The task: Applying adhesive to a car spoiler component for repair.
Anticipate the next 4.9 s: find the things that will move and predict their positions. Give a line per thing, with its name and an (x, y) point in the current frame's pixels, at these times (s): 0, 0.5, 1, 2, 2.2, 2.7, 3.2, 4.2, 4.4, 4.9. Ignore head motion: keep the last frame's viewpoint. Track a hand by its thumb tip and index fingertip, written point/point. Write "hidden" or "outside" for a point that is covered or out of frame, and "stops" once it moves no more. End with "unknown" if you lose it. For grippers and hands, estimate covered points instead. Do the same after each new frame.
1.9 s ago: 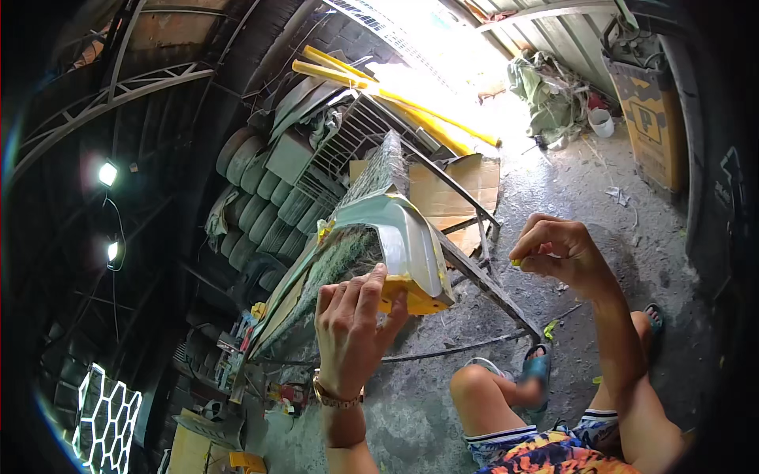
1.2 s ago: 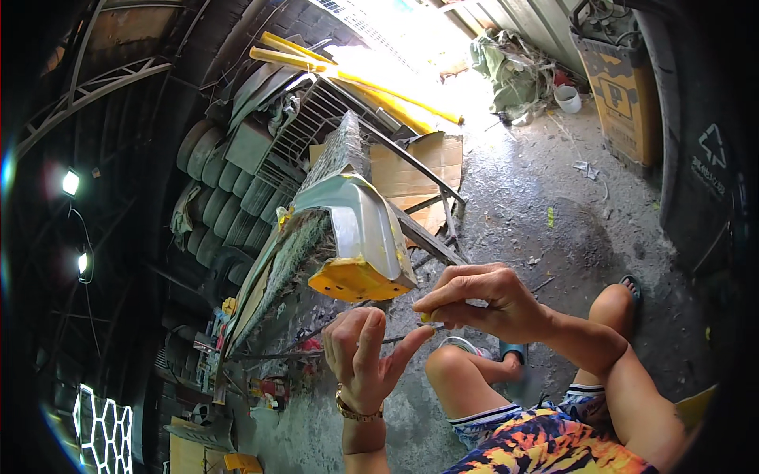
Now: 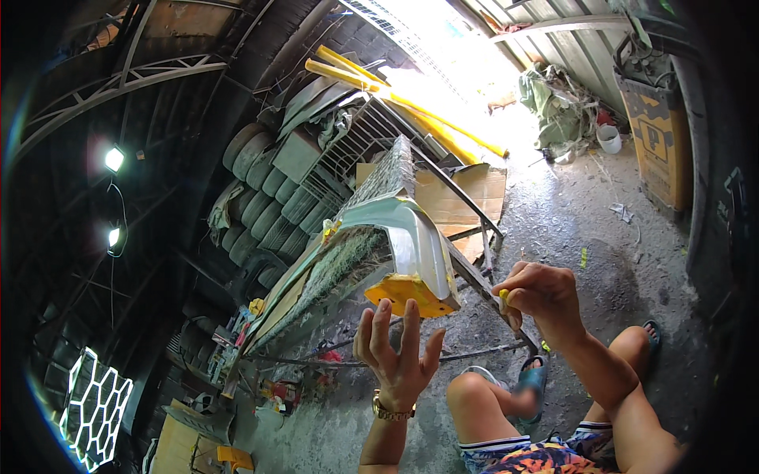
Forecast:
small yellow lump of adhesive putty: (503, 295) (515, 284) (523, 285) (524, 279) (523, 278) (523, 276) (525, 277) hidden hidden (496, 322)
left hand: (442, 329)/(410, 301) (442, 327)/(419, 297) (421, 324)/(376, 291) (411, 299)/(376, 287) (394, 293)/(369, 278) (447, 338)/(421, 313) (456, 336)/(421, 308) (447, 312)/(406, 290) (446, 316)/(411, 295) (447, 307)/(406, 287)
right hand: (510, 293)/(500, 288) (517, 284)/(507, 278) (526, 284)/(518, 277) (527, 279)/(519, 269) (526, 280)/(518, 269) (526, 276)/(517, 268) (526, 278)/(520, 270) (462, 337)/(452, 330) (477, 339)/(468, 332) (490, 329)/(495, 315)

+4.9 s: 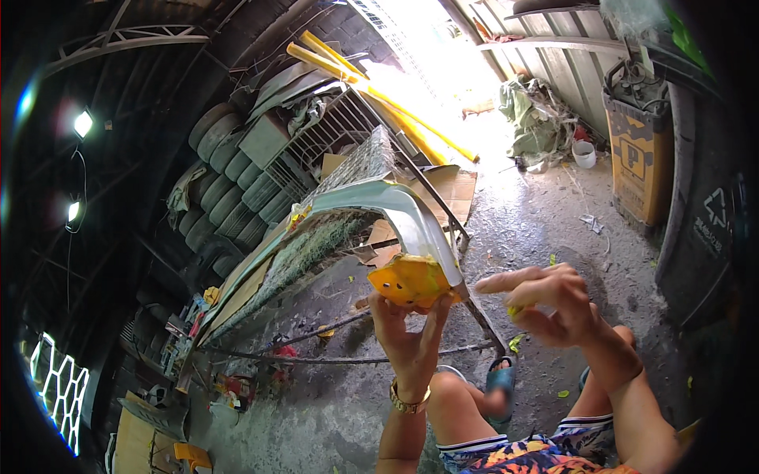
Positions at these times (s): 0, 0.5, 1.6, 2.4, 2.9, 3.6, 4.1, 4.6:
small yellow lump of adhesive putty: (514, 310) (482, 331) (516, 297) hidden hidden (487, 340) hidden hidden
left hand: (445, 298)/(400, 275) (413, 311)/(395, 284) (471, 349)/(452, 315) (474, 377)/(469, 370) (471, 374)/(468, 367) (424, 369)/(434, 363) (416, 312)/(402, 289) (427, 315)/(413, 288)
right hand: (505, 319)/(514, 303) (487, 336)/(491, 323) (512, 304)/(517, 292) (471, 371)/(478, 378) (479, 367)/(469, 365) (489, 341)/(490, 333) (443, 305)/(447, 296) (435, 309)/(436, 292)

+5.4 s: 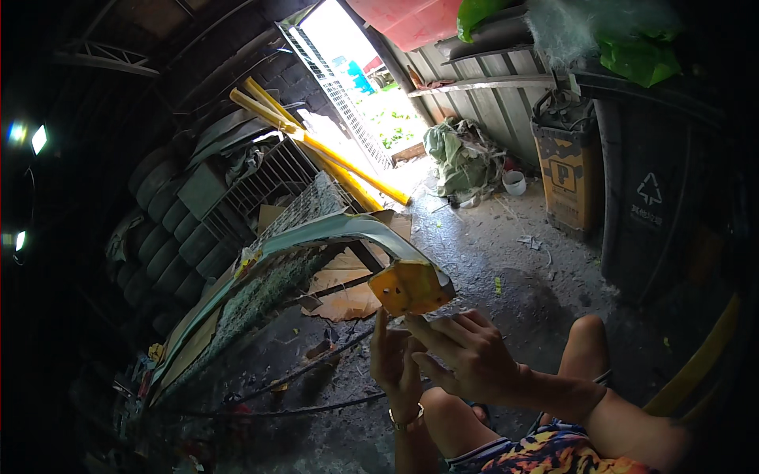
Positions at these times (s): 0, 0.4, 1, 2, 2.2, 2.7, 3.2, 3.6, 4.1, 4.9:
left hand: (413, 339)/(385, 311) (395, 332)/(381, 315) (396, 328)/(385, 310) (396, 323)/(388, 309) (398, 321)/(390, 308) (394, 311)/(384, 310) (403, 316)/(390, 308) (407, 313)/(394, 304) (410, 311)/(395, 303) (402, 312)/(392, 306)
right hand: (422, 356)/(414, 323) (441, 351)/(421, 305) (433, 351)/(412, 311) (439, 345)/(437, 326) (440, 345)/(435, 325) (459, 348)/(455, 331) (458, 306)/(429, 295) (458, 307)/(435, 294) (453, 309)/(426, 300) (461, 327)/(429, 306)

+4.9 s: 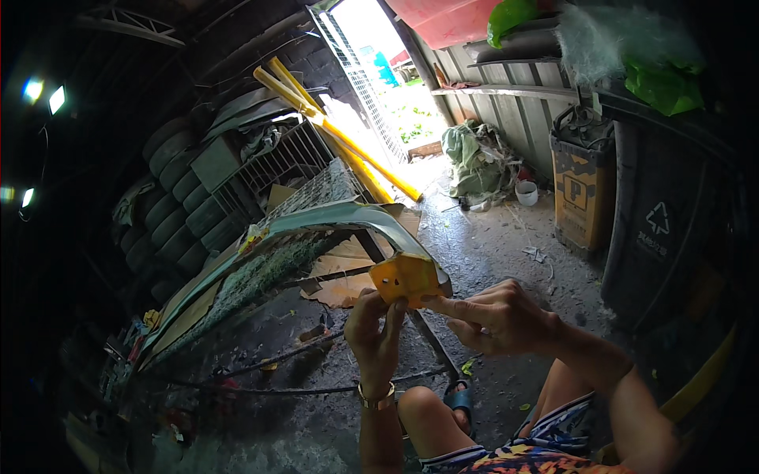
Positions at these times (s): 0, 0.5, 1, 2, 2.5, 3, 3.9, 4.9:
left hand: (402, 302)/(393, 296) (400, 303)/(391, 299) (398, 300)/(386, 306) (390, 303)/(380, 308) (388, 306)/(381, 307) (387, 304)/(379, 305) (386, 305)/(380, 299) (402, 307)/(395, 295)
right hand: (458, 326)/(429, 300) (453, 330)/(426, 296) (419, 353)/(413, 296) (408, 350)/(406, 291) (397, 352)/(399, 279) (387, 352)/(398, 277) (411, 382)/(412, 322) (451, 330)/(420, 305)

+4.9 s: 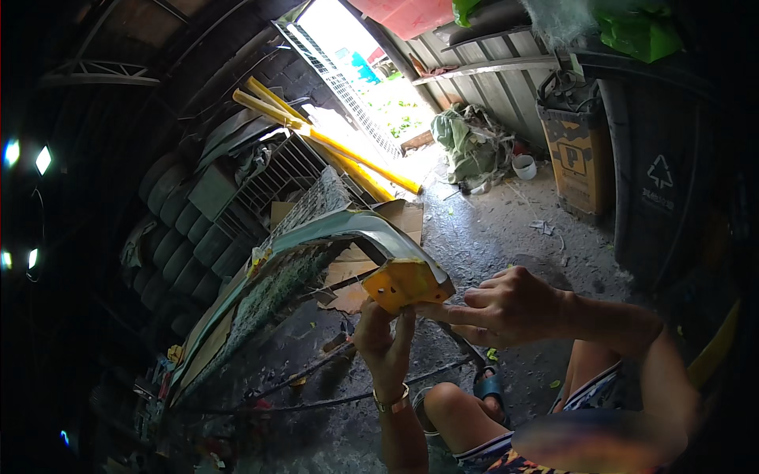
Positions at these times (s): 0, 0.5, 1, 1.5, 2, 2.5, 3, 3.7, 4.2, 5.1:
left hand: (406, 311)/(397, 301) (398, 322)/(394, 301) (401, 325)/(394, 301) (421, 356)/(408, 336) (384, 350)/(380, 331) (398, 327)/(395, 310) (402, 335)/(398, 317) (440, 357)/(435, 343) (387, 352)/(385, 343) (394, 351)/(393, 341)
right hand: (459, 327)/(422, 308) (447, 325)/(408, 308) (463, 343)/(434, 323) (456, 363)/(419, 349) (459, 338)/(421, 324) (447, 323)/(406, 308) (471, 346)/(442, 307) (480, 352)/(445, 350) (460, 324)/(425, 299) (450, 338)/(419, 311)

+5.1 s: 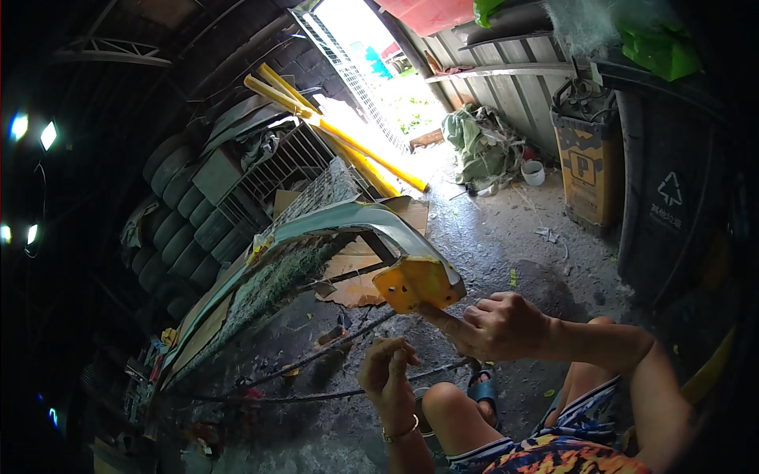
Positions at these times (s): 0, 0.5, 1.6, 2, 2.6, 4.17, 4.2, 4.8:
small yellow lump of adhesive putty: hidden hidden (485, 361) (496, 352) (493, 363) (518, 274) (521, 274) (541, 269)
left hand: (399, 350)/(399, 339) (399, 336)/(399, 327) (452, 355)/(415, 330) (419, 303)/(387, 312) (401, 351)/(378, 329) (402, 304)/(401, 269) (404, 303)/(403, 268) (409, 286)/(413, 265)
right hand: (458, 340)/(430, 310) (453, 340)/(425, 306) (489, 365)/(485, 353) (499, 356)/(497, 349) (498, 364)/(495, 359) (519, 279)/(515, 269) (521, 279)/(517, 270) (533, 271)/(530, 263)

